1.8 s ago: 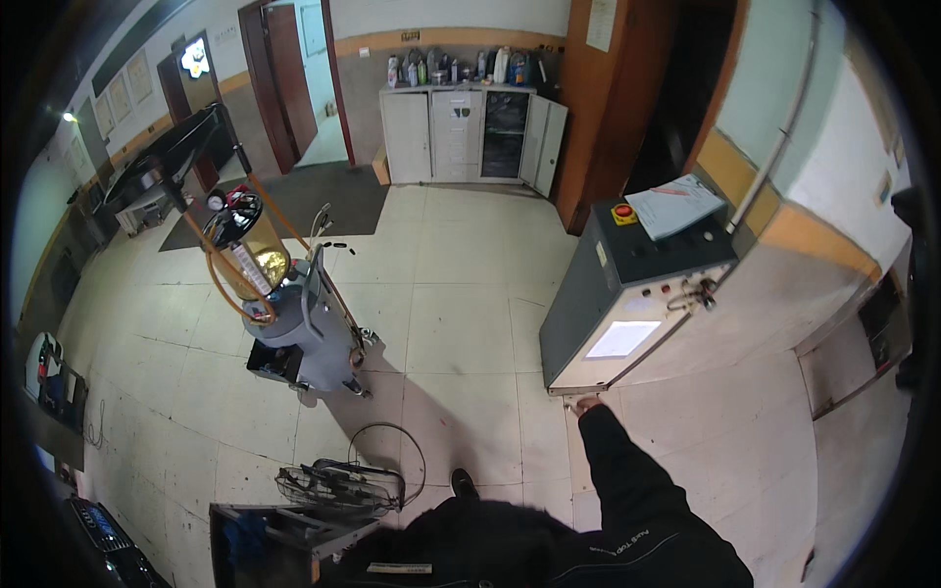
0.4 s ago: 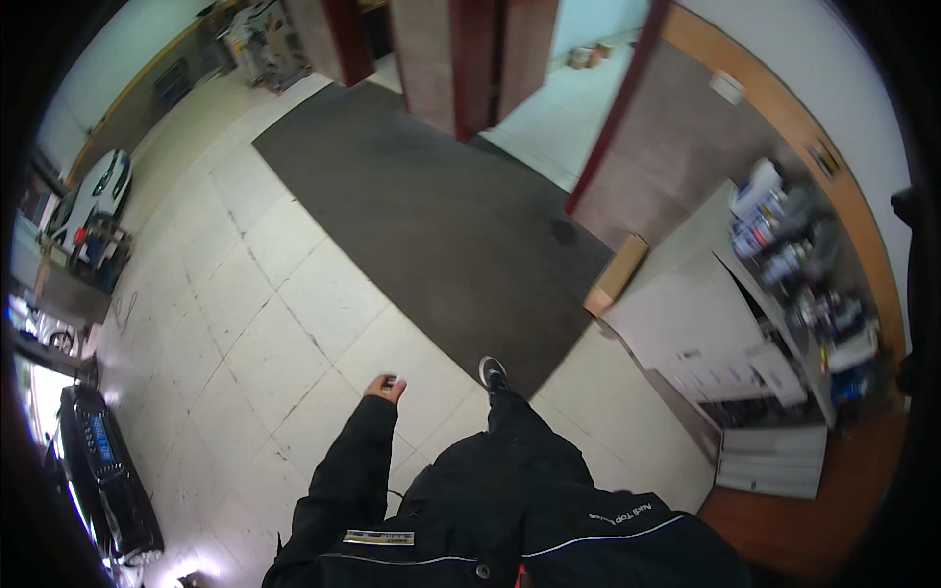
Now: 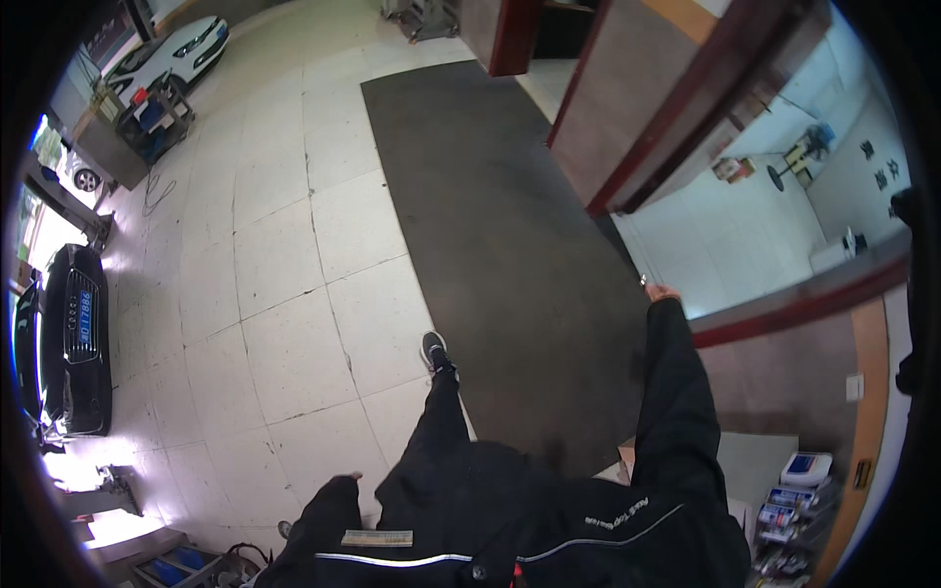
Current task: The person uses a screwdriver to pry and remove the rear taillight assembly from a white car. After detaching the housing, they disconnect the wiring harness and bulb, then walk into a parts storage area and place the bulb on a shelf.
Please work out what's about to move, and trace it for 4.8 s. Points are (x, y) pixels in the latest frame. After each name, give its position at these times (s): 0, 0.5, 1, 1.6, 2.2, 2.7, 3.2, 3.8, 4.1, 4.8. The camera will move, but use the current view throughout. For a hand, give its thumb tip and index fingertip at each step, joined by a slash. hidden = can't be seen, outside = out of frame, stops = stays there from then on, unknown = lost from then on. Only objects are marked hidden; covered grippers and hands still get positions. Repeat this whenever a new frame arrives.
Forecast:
small light bulb: (643, 279) (506, 137) (418, 71) (384, 32) (364, 10) outside outside outside outside outside
left hand: (364, 482)/(358, 481) (325, 183)/(321, 184) (304, 192)/(301, 203) (280, 60)/(280, 65) (289, 36)/(288, 38) (312, 4)/(310, 6) outside outside outside outside
right hand: (644, 287)/(645, 285) (519, 277)/(528, 273) (418, 64)/(424, 62) (392, 58)/(398, 58) (362, 10)/(366, 10) outside outside outside outside outside

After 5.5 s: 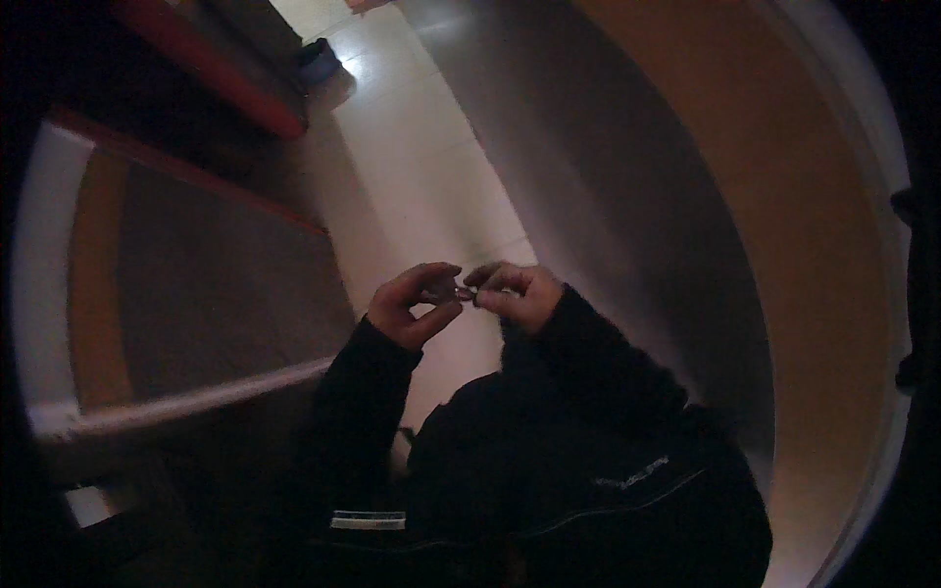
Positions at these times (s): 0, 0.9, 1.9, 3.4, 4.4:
small light bulb: (465, 294) (303, 13) outside outside outside
left hand: (454, 307)/(452, 273) (294, 13)/(304, 19) outside outside (241, 4)/(240, 9)
right hand: (482, 293)/(479, 298) (421, 66)/(432, 74) outside outside outside

